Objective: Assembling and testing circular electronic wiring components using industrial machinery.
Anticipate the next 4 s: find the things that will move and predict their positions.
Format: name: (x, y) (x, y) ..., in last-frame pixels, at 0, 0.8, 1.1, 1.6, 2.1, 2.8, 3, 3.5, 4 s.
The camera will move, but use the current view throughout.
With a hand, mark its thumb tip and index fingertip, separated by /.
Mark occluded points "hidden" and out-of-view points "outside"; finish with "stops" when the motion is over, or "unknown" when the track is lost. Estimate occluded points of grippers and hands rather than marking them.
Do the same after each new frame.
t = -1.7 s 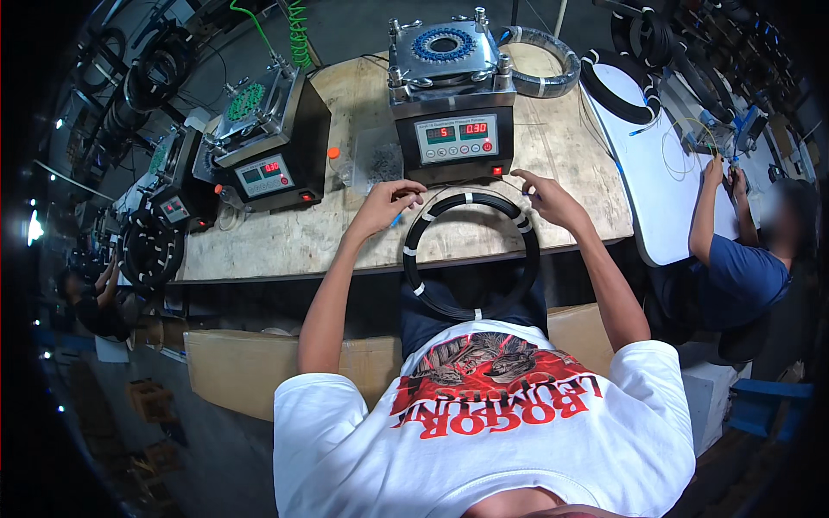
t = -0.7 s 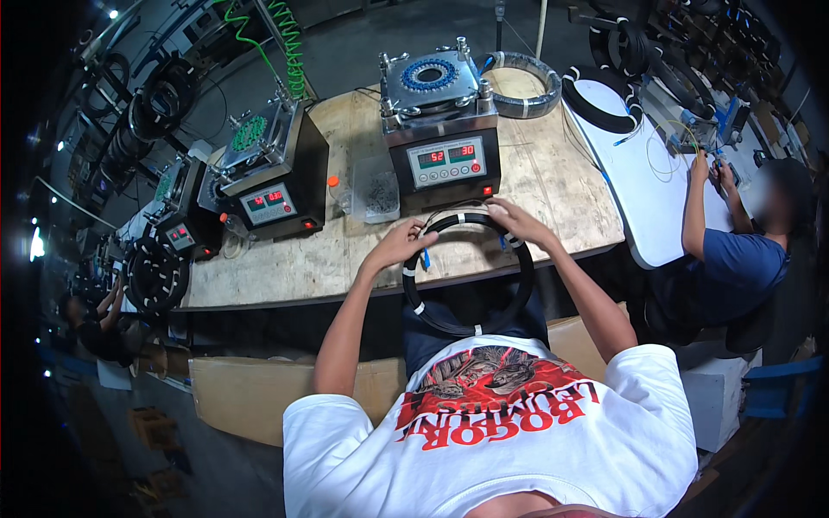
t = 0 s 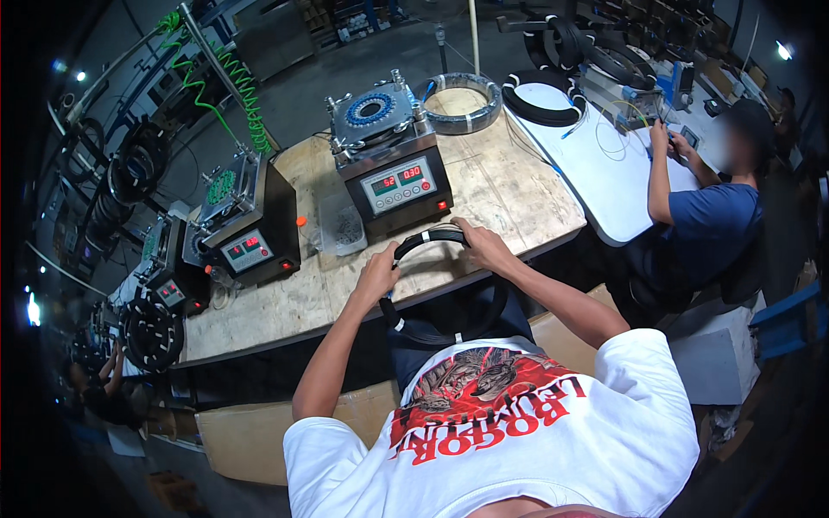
black cable coil with white tape: (443, 287) (500, 167) (501, 122) (499, 90) (578, 12) outside outside outside outside
left hand: (396, 269)/(395, 250) (448, 154)/(458, 103) (449, 102)/(468, 60) (453, 58)/(472, 40) outside outside outside outside outside
right hand: (470, 250)/(457, 225) (556, 145)/(554, 117) (566, 114)/(565, 82) (562, 92)/(565, 57) (627, 28)/(627, 14) outside outside outside outside

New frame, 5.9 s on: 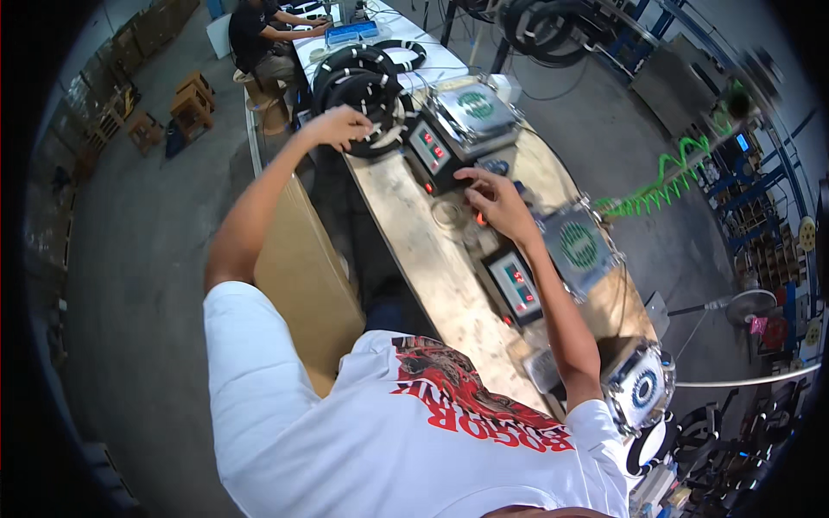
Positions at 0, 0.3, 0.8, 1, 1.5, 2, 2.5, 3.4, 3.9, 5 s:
thick black cable coil with white tape: (363, 110) (358, 116) (354, 115) (361, 100) (369, 45) (404, 47) (451, 94) (422, 117) (422, 116) (415, 109)
thin black cable coil with white tape: (376, 123) (376, 123) (365, 127) (351, 126) (353, 145) stops
left hand: (368, 129)/(369, 129) (363, 170)/(373, 160) (346, 162)/(353, 149) (361, 126)/(364, 113) (377, 50)/(373, 45) (397, 75)/(400, 71) (440, 78)/(450, 89) (445, 88)/(456, 87) (469, 92)/(476, 96) (472, 34)/(484, 37)
right hand: (469, 193)/(458, 176) (423, 175)/(417, 167) (433, 162)/(426, 154) (428, 150)/(421, 142) (427, 69)/(424, 82) (434, 59)/(464, 64) (499, 135)/(512, 142) (499, 134)/(512, 137) (490, 113)/(503, 114) (485, 25)/(492, 23)

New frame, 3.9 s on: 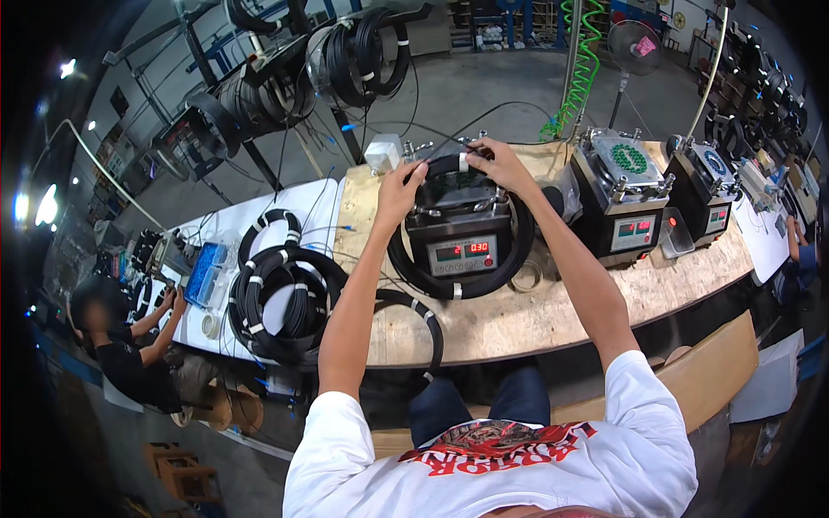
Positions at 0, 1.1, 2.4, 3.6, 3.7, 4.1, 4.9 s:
cable end with blue connector: hidden (478, 46) (449, 101) (319, 106) (324, 101) (390, 118) (488, 189)
cable end with blue connector: hidden hidden hidden (544, 29) (581, 18) (594, 92) (499, 188)
left hand: (425, 165)/(424, 164) (423, 82)/(429, 77) (426, 110)/(420, 110) (343, 103)/(356, 94) (348, 100)/(358, 88) (402, 129)/(409, 121) (487, 199)/(488, 187)
right hand: (467, 158)/(470, 148) (470, 46)/(460, 41) (494, 130)/(500, 113) (534, 30)/(519, 28) (564, 32)/(544, 28) (590, 97)/(565, 85) (498, 201)/(500, 177)

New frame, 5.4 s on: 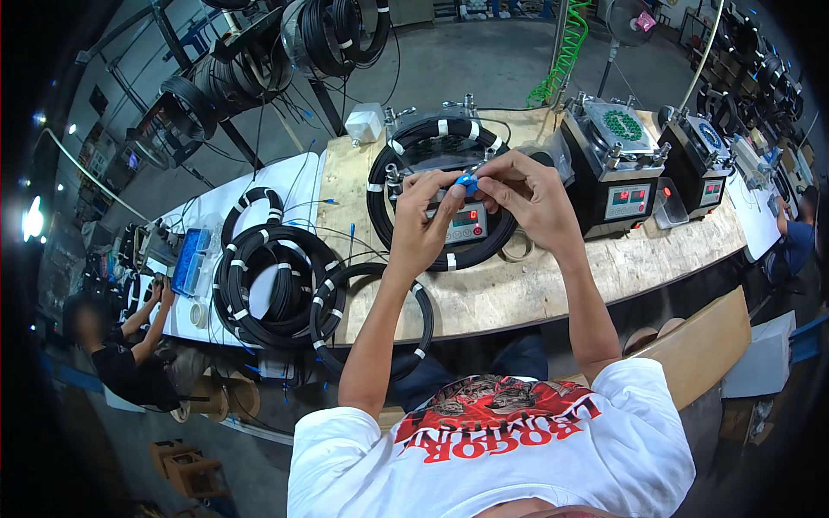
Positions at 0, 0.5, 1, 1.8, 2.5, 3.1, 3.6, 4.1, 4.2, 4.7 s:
cable end with blue connector: (464, 183) (437, 171) (470, 177) (424, 202) (421, 201) (450, 207) (448, 193) (450, 196) (450, 195) (452, 181)
cable end with blue connector: (473, 185) (446, 178) (477, 176) (435, 209) (429, 208) (459, 213) (460, 198) (462, 203) (462, 202) (467, 175)
left hand: (464, 191)/(463, 182) (447, 182)/(448, 174) (469, 188)/(465, 176) (425, 207)/(430, 200) (424, 203)/(427, 202) (455, 210)/(459, 207) (453, 198)/(459, 188) (456, 201)/(461, 188) (455, 200)/(461, 187) (456, 191)/(454, 177)
right hand: (482, 185)/(481, 179) (544, 152)/(546, 152) (493, 180)/(485, 161) (539, 243)/(539, 239) (674, 203)/(676, 195) (606, 183)/(606, 163) (459, 212)/(467, 191) (458, 214)/(466, 194) (460, 212)/(467, 193) (466, 182)/(468, 173)

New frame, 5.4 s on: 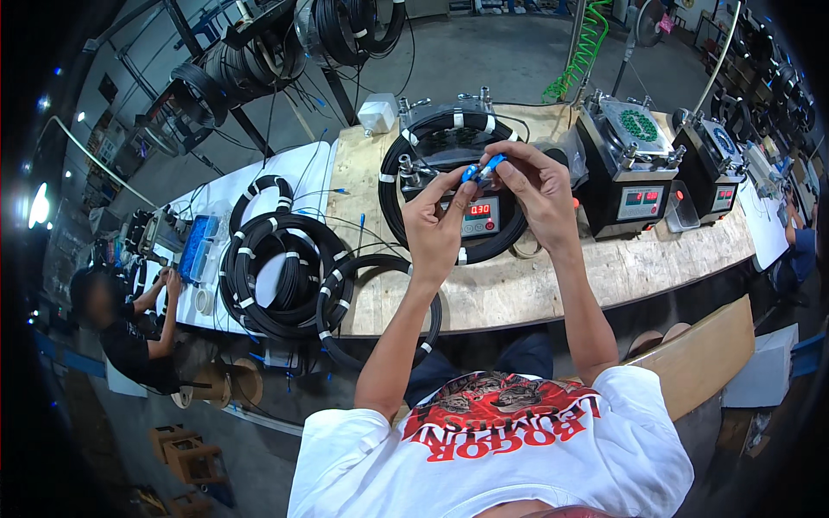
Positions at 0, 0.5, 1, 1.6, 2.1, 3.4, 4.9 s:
cable end with blue connector: (469, 174) (473, 172) (477, 172) (479, 167) (481, 162) (460, 178) (456, 210)
cable end with blue connector: (494, 163) (492, 170) (494, 158) (496, 154) (501, 154) (480, 184) (498, 104)
left hand: (473, 185)/(473, 166) (479, 185)/(474, 161) (478, 181)/(468, 167) (480, 178)/(471, 159) (485, 177)/(478, 158) (464, 187)/(455, 171) (455, 165)/(446, 163)
right hand: (502, 166)/(491, 148) (498, 177)/(494, 155) (495, 167)/(489, 156) (498, 161)/(495, 147) (505, 159)/(495, 153) (468, 197)/(474, 176) (497, 110)/(488, 112)

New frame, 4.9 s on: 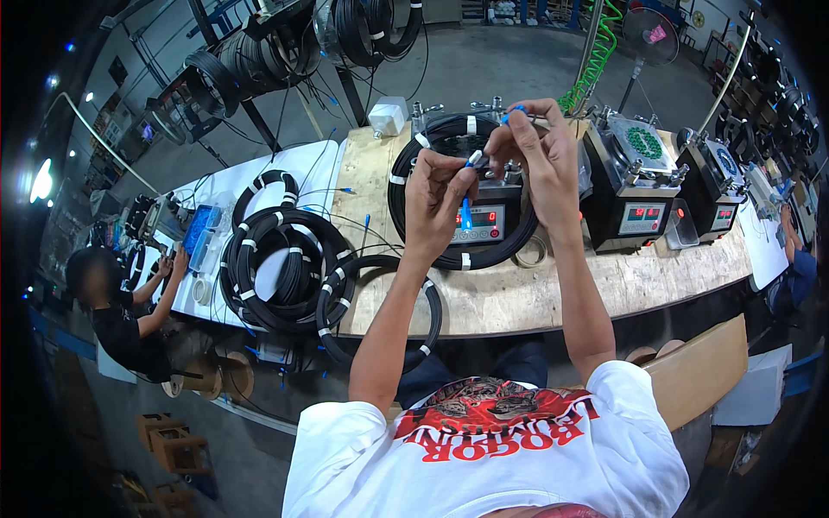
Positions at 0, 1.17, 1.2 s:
cable end with blue connector: (513, 114) (487, 152) (487, 150)
right hand: (513, 119)/(502, 121) (496, 158)/(485, 137) (494, 157)/(483, 137)

